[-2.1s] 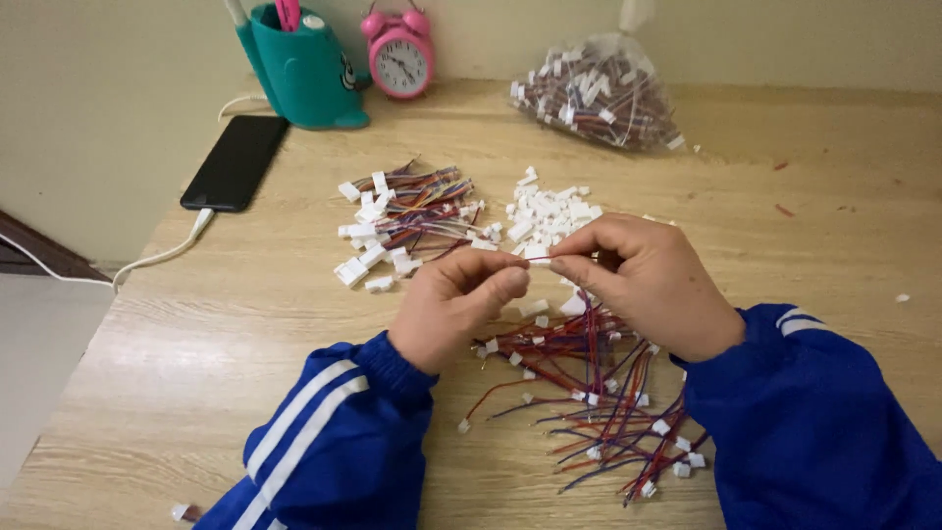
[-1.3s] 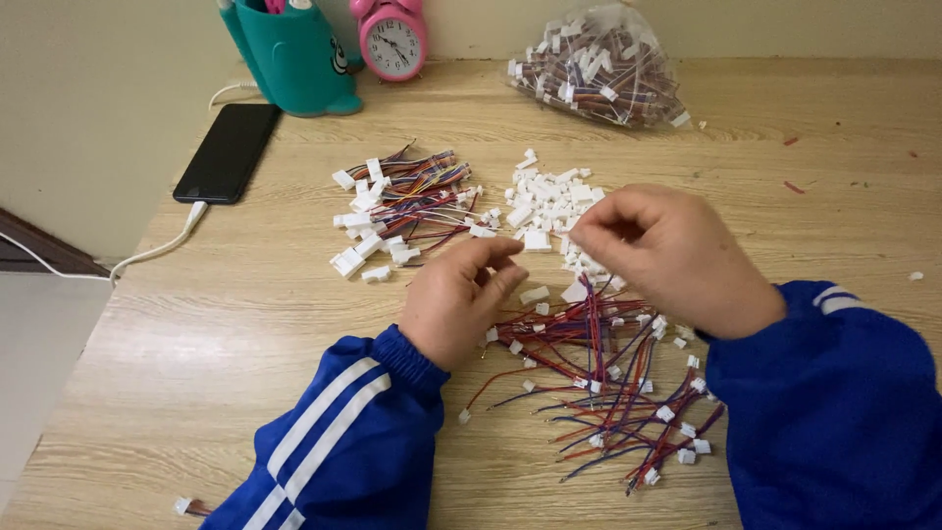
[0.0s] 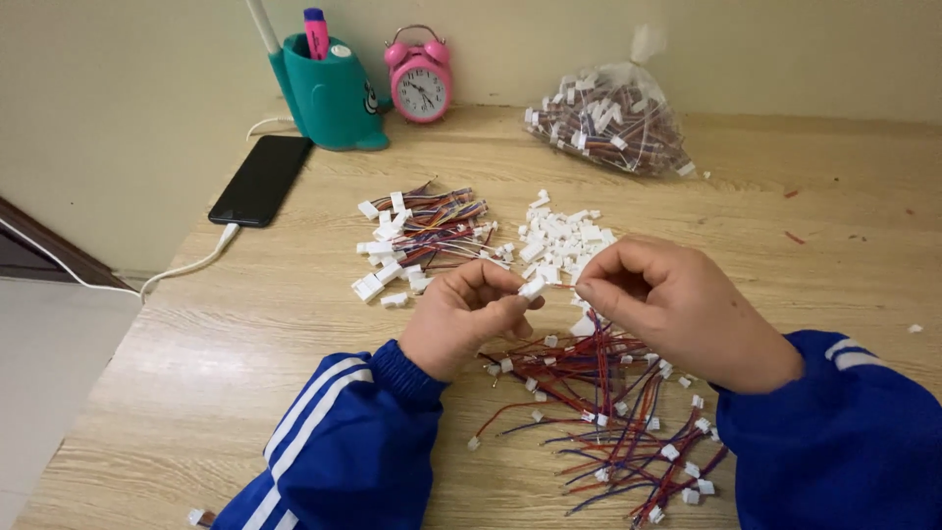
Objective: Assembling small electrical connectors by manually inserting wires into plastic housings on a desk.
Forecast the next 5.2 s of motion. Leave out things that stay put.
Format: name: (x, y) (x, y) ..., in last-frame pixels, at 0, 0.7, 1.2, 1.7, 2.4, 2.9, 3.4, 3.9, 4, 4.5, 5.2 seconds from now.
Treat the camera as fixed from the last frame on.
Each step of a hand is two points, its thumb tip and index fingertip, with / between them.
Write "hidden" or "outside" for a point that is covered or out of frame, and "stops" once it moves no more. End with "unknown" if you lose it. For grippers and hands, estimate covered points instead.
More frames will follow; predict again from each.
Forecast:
red wire with small white plug: (568, 287) (570, 296) (571, 291) (568, 296) (563, 292) (561, 282) (568, 245) (552, 240) (550, 239) (540, 228) (543, 229)
white rectangular connector housing: (533, 287) (530, 287) (530, 290) (533, 291) (536, 290) (531, 283) (506, 258) (493, 252) (491, 252) (484, 244) (492, 248)
orange-red wire with white plug: hidden hidden hidden hidden hidden hidden hidden (509, 338) (512, 335) (550, 312) (575, 271)
left hand: (528, 303)/(515, 292) (519, 304)/(530, 276) (520, 304)/(531, 278) (521, 306)/(532, 280) (524, 306)/(532, 280) (517, 297)/(528, 271) (494, 265)/(503, 247) (485, 256)/(492, 239) (485, 254)/(490, 238) (478, 249)/(482, 230) (485, 252)/(490, 236)
right hand: (583, 290)/(583, 295) (587, 299)/(587, 304) (589, 293)/(591, 301) (586, 298)/(586, 305) (570, 292)/(578, 302) (567, 283)/(572, 294) (571, 309)/(570, 307) (525, 340)/(534, 334) (520, 333)/(529, 321) (540, 293)/(538, 287) (582, 269)/(575, 254)

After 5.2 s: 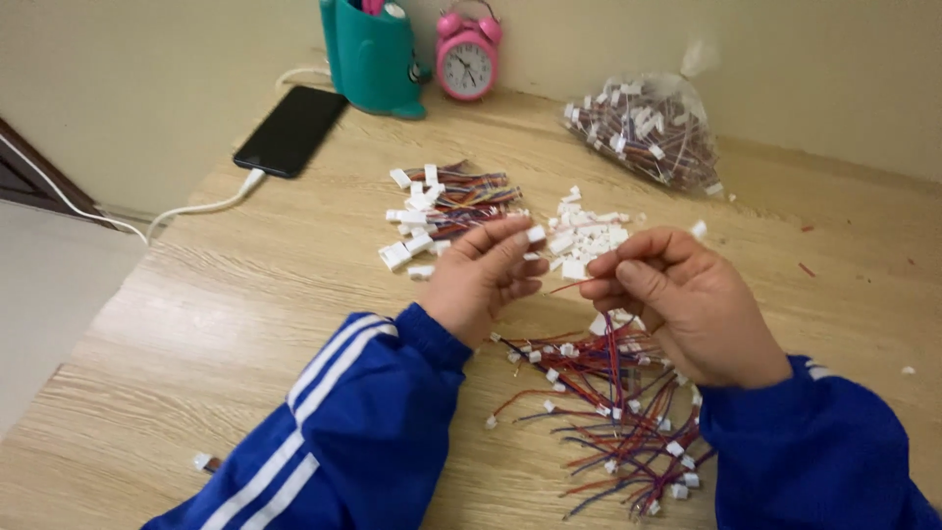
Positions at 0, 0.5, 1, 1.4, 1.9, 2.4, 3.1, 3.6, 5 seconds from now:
red wire with small white plug: (586, 224) (597, 220) (603, 236) (612, 236) (613, 276) (610, 283) stops
white rectangular connector housing: (536, 234) (540, 241) (546, 248) (548, 248) (568, 273) (571, 281) (573, 287) stops
orange-red wire with white plug: (618, 268) (590, 285) (586, 320) (592, 302) (628, 282) (623, 290) (616, 294) (619, 297) (608, 296)
left hand: (525, 237)/(529, 223) (530, 249)/(531, 231) (534, 254)/(536, 238) (536, 255)/(538, 238) (556, 277)/(567, 264) (560, 284)/(570, 271) (563, 288)/(571, 275) stops
right hand: (624, 268)/(620, 252) (583, 296)/(574, 289) (567, 297)/(563, 294) (603, 298)/(589, 298) (641, 279)/(645, 279) (635, 284)/(640, 285) (627, 286)/(638, 289) (633, 282)/(641, 292) (623, 289)/(629, 294)

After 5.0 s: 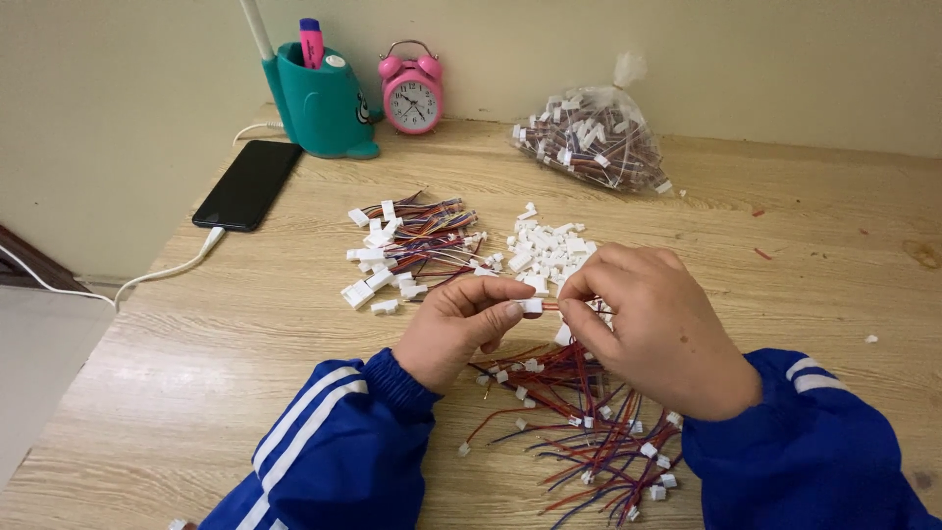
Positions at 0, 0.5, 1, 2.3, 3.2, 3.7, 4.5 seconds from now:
red wire with small white plug: (555, 303) (553, 303) (550, 256) (432, 245) hidden hidden hidden
white rectangular connector housing: (531, 305) (529, 306) (499, 273) (378, 248) hidden hidden hidden
orange-red wire with white plug: (556, 309) (554, 310) (552, 267) (431, 253) hidden hidden hidden
left hand: (521, 308)/(528, 295) (520, 307)/(526, 294) (489, 280)/(498, 265) (401, 242)/(406, 233) (493, 313)/(505, 310) stops
right hand: (566, 301)/(573, 306) (566, 301)/(573, 305) (608, 252)/(590, 228) (611, 332)/(600, 327) (518, 414)/(528, 407) (537, 418)/(539, 410) (540, 426)/(544, 418)

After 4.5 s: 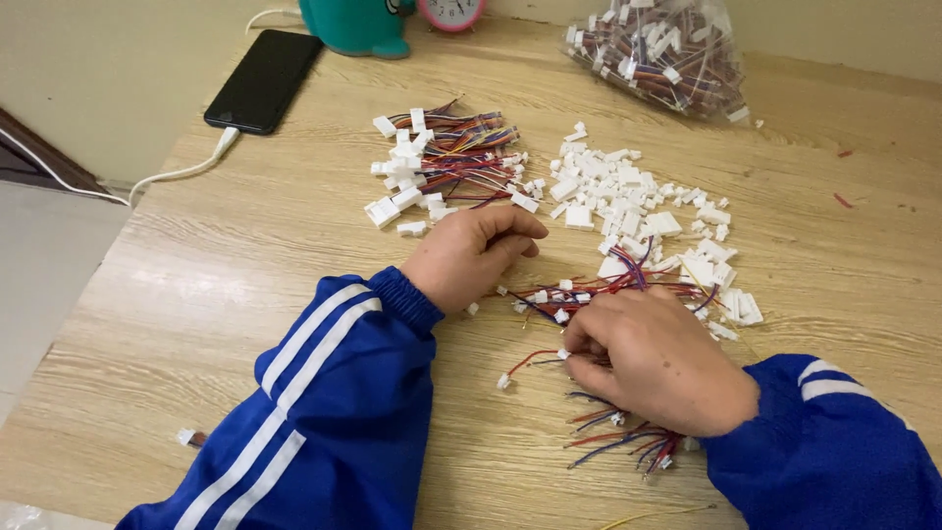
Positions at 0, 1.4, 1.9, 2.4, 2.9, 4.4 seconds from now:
red and blue wire pair with white plug: hidden (633, 211) (615, 216) (585, 239) (595, 239) (808, 103)
left hand: (528, 242)/(541, 237) (555, 231)/(579, 239) (577, 257)/(587, 236) (586, 246)/(581, 230) (578, 237)/(571, 221) (553, 152)/(542, 147)
right hand: (572, 364)/(576, 357) (700, 169)/(700, 151) (653, 200)/(650, 179) (596, 240)/(587, 231) (580, 254)/(572, 256) (772, 109)/(766, 128)

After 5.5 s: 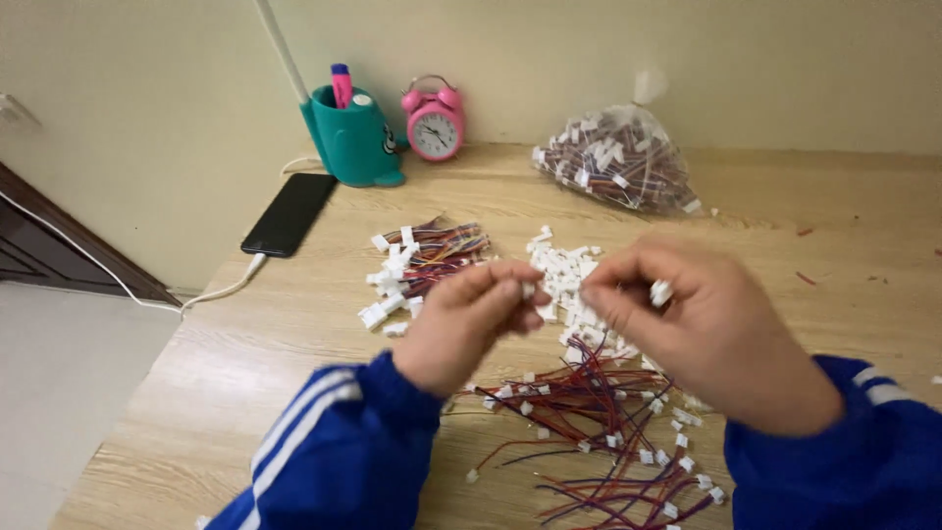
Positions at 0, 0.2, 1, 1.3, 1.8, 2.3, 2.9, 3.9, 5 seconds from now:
red and blue wire pair with white plug: (618, 287) (580, 319) (564, 324) (561, 324) (562, 325) (563, 329) (561, 328) (564, 334) (555, 327)
small white connector housing: (527, 290) (517, 315) (520, 327) (520, 325) (520, 325) (521, 329) (518, 326) (522, 331) (525, 330)
left hand: (519, 286)/(537, 278) (507, 315)/(528, 301) (509, 328)/(524, 317) (508, 325)/(528, 313) (507, 325)/(527, 313) (507, 329)/(530, 318) (508, 326)/(528, 315) (512, 332)/(532, 321) (514, 329)/(533, 321)
right hand: (590, 302)/(584, 301) (560, 326)/(560, 329) (548, 326)/(550, 330) (545, 329)/(550, 335) (545, 326)/(555, 337) (551, 329)/(560, 341) (554, 332)/(567, 347) (552, 334)/(566, 350) (543, 329)/(549, 332)

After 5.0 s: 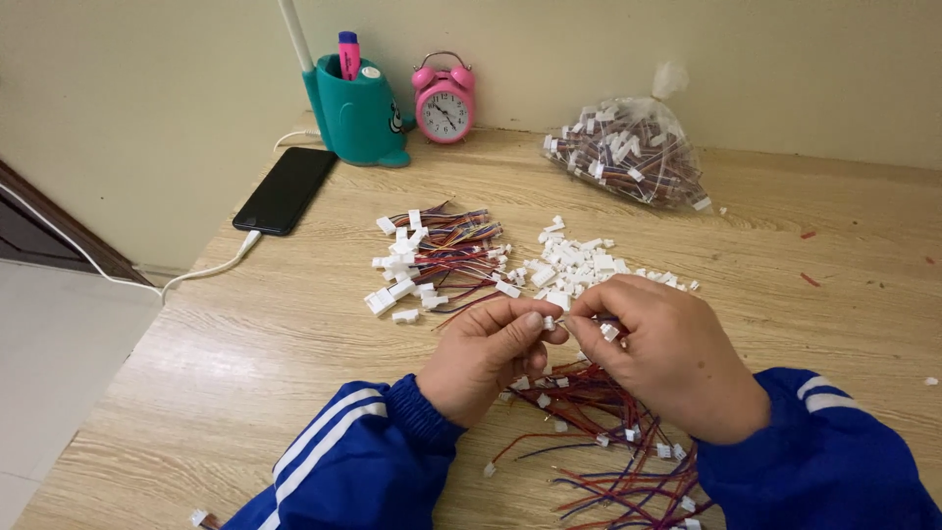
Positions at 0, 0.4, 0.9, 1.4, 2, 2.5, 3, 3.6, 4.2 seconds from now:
red and blue wire pair with white plug: (580, 319) (575, 322) (570, 313) (469, 249) (437, 245) (440, 245) stops
small white connector housing: (549, 322) (548, 325) (541, 315) (435, 246) (396, 248) (401, 239) hidden hidden hidden
red and purple wire pair with white plug: hidden hidden hidden (617, 384) (617, 384) (621, 386) (620, 371) (573, 349) (575, 322)
blue and red wire pair with white plug: hidden hidden hidden hidden (629, 379) (629, 386) (631, 373) (601, 360) (631, 270)
left hand: (538, 320)/(556, 313) (539, 324)/(555, 315) (536, 321)/(546, 306) (430, 249)/(438, 236) (384, 249)/(390, 240) (391, 245)/(391, 234) (519, 308)/(527, 287) (546, 334)/(546, 317) (519, 309)/(524, 300)
right hand: (574, 321)/(579, 325) (570, 325)/(573, 332) (561, 323)/(560, 310) (585, 346)/(591, 238) (624, 316)/(615, 296) (602, 340)/(615, 351) (605, 336)/(619, 342) (583, 338)/(587, 344) (647, 247)/(646, 257)

